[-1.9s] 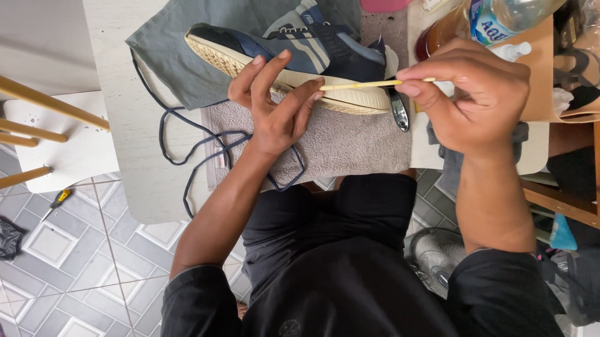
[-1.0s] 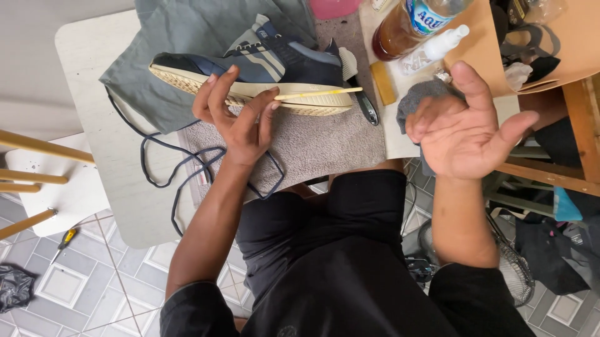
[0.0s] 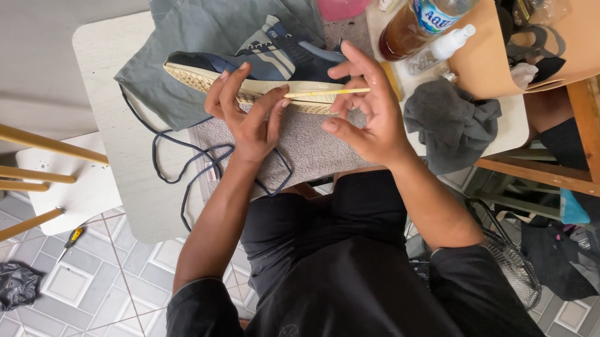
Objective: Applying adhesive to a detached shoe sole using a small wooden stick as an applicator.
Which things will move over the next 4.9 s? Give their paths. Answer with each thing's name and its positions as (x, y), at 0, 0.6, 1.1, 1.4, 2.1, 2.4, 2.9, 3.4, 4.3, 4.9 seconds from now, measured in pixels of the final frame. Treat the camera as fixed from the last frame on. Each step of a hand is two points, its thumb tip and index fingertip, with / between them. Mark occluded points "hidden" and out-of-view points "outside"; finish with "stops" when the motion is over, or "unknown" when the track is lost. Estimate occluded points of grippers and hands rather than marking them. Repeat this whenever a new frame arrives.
thin wooden paintbrush: (323, 93) (324, 96) (312, 93) (333, 95) (388, 102) (417, 93) (509, 114) (438, 128) (429, 129) (427, 130)
blue sneaker with cream sole: (268, 70) (262, 74) (265, 73) (266, 73) (271, 77) (272, 76) (273, 74) (278, 74) stops
left hand: (283, 99)/(285, 91) (215, 81)/(196, 50) (216, 82)/(205, 53) (216, 83)/(204, 53) (214, 83)/(206, 52) (215, 82)/(206, 52) (298, 117)/(271, 73) (279, 101)/(271, 78) (289, 99)/(281, 79) (313, 108)/(301, 79)
right hand: (326, 124)/(344, 55) (298, 98)/(296, 93) (287, 97)/(284, 92) (309, 96)/(305, 96) (369, 101)/(364, 99) (396, 92)/(395, 90) (525, 109)/(524, 101) (447, 124)/(446, 120) (434, 129)/(432, 127) (433, 129)/(431, 127)

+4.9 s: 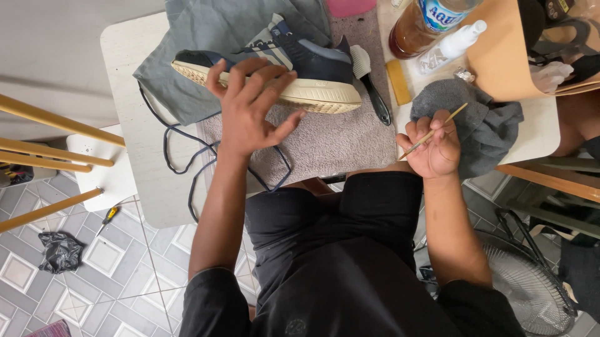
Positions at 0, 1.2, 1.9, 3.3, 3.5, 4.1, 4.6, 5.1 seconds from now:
blue sneaker with cream sole: (272, 70) (273, 58) (272, 54) (276, 58) (278, 57) (274, 61) (272, 64) (271, 65)
left hand: (303, 106)/(293, 77) (317, 90)/(309, 73) (336, 90)/(325, 74) (359, 106)/(339, 77) (333, 102)/(316, 75) (298, 96)/(292, 71) (285, 100)/(277, 72) (267, 94)/(257, 67)

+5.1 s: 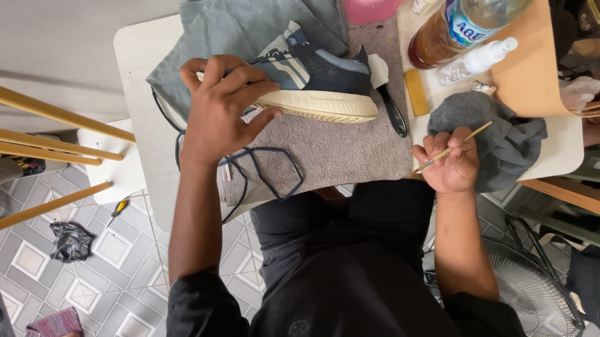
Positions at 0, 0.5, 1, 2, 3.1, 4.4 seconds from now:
thin wooden paintbrush: (452, 148) (450, 149) (450, 149) (452, 148) (452, 149) (439, 208)
blue sneaker with cream sole: (289, 79) (286, 79) (286, 81) (283, 104) (284, 98) (300, 93)
left hand: (284, 109)/(275, 81) (271, 106)/(264, 85) (245, 95)/(242, 79) (294, 133)/(292, 108) (329, 140)/(301, 103) (406, 208)/(409, 187)
right hand: (454, 151)/(454, 149) (454, 150)/(454, 148) (455, 149)/(455, 146) (456, 149)/(455, 147) (457, 151)/(456, 147) (428, 211)/(434, 194)

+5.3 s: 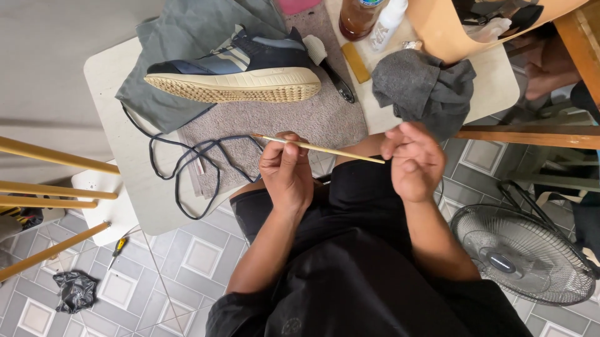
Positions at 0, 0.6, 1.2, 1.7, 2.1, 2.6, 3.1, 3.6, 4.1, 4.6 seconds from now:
thin wooden paintbrush: (319, 149) (307, 147) (301, 148) (300, 152) (307, 153) (305, 154) (308, 152) (325, 156) (260, 152) (326, 153)
dark gray rag: (423, 91) (423, 91) (423, 91) (424, 90) (465, 140) (448, 168) (447, 159) (336, 166) (360, 178) (344, 176)
left hand: (292, 144)/(296, 141) (282, 146)/(285, 145) (278, 147)/(282, 149) (277, 149)/(279, 148) (284, 147)/(287, 147) (282, 148)/(286, 145) (288, 147)/(290, 146) (330, 158)/(331, 160) (245, 149)/(253, 149) (331, 160)/(334, 165)
right hand: (408, 164)/(406, 123) (497, 141)/(485, 136) (479, 130)/(469, 109) (443, 92)/(439, 92) (530, 134)/(549, 126) (489, 153)/(501, 145) (457, 158)/(462, 154) (373, 174)/(372, 175) (367, 185)/(367, 181) (360, 177)/(361, 190)

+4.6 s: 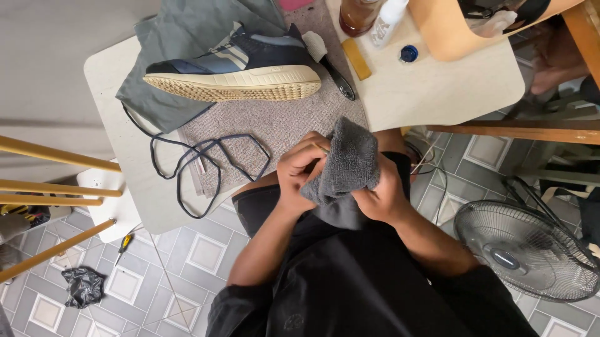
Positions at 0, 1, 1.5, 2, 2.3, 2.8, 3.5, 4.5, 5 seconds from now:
thin wooden paintbrush: (326, 150) (328, 152) (378, 140) (356, 143) (339, 156) (340, 158) (348, 151) (340, 173) (334, 158)
dark gray rag: (345, 172) (352, 167) (373, 162) (359, 162) (355, 165) (369, 158) (348, 175) (342, 187) (344, 173)
left hand: (331, 157)/(334, 162) (333, 165)/(332, 150) (331, 190)/(335, 188) (326, 198)/(337, 197) (340, 182)/(334, 191) (326, 190)/(332, 195) (331, 190)/(338, 206) (327, 180)/(329, 183) (323, 173)/(334, 172)
right hand: (361, 174)/(362, 187) (347, 171)/(342, 167) (353, 166)/(349, 161) (349, 170)/(347, 161) (347, 168)/(346, 157) (359, 164)/(362, 150) (337, 156)/(345, 138) (333, 175)/(341, 171) (345, 165)/(345, 164)

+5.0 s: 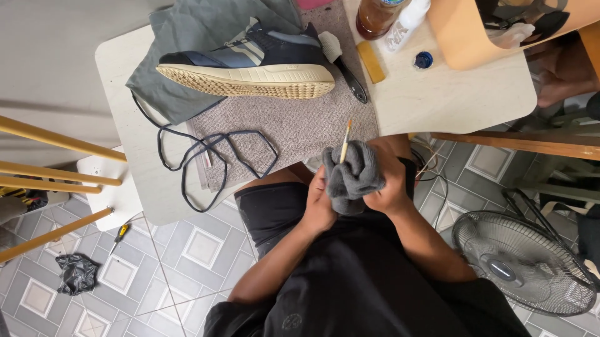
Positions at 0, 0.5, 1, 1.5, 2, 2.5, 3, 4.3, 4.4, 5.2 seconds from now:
thin wooden paintbrush: (342, 159) (364, 157) (320, 159) (337, 163) (333, 162) (358, 157) (356, 157) (401, 141) (438, 129) (531, 106)
dark gray rag: (351, 175) (348, 188) (333, 189) (351, 183) (337, 176) (338, 186) (338, 185) (346, 173) (347, 169) (338, 194)
left hand: (330, 174)/(341, 173) (337, 177)/(347, 177) (327, 173)/(339, 176) (321, 170)/(331, 182) (321, 169)/(328, 181) (333, 171)/(345, 176) (336, 174)/(344, 171) (328, 177)/(336, 172) (309, 166)/(326, 162) (322, 189)/(340, 175)
right hand: (355, 167)/(354, 166) (349, 180)/(340, 158) (371, 201)/(352, 182) (409, 153)/(392, 142) (397, 153)/(379, 140) (345, 164)/(342, 159) (346, 169)/(346, 163) (380, 160)/(376, 154) (406, 151)/(401, 145) (498, 133)/(485, 129)

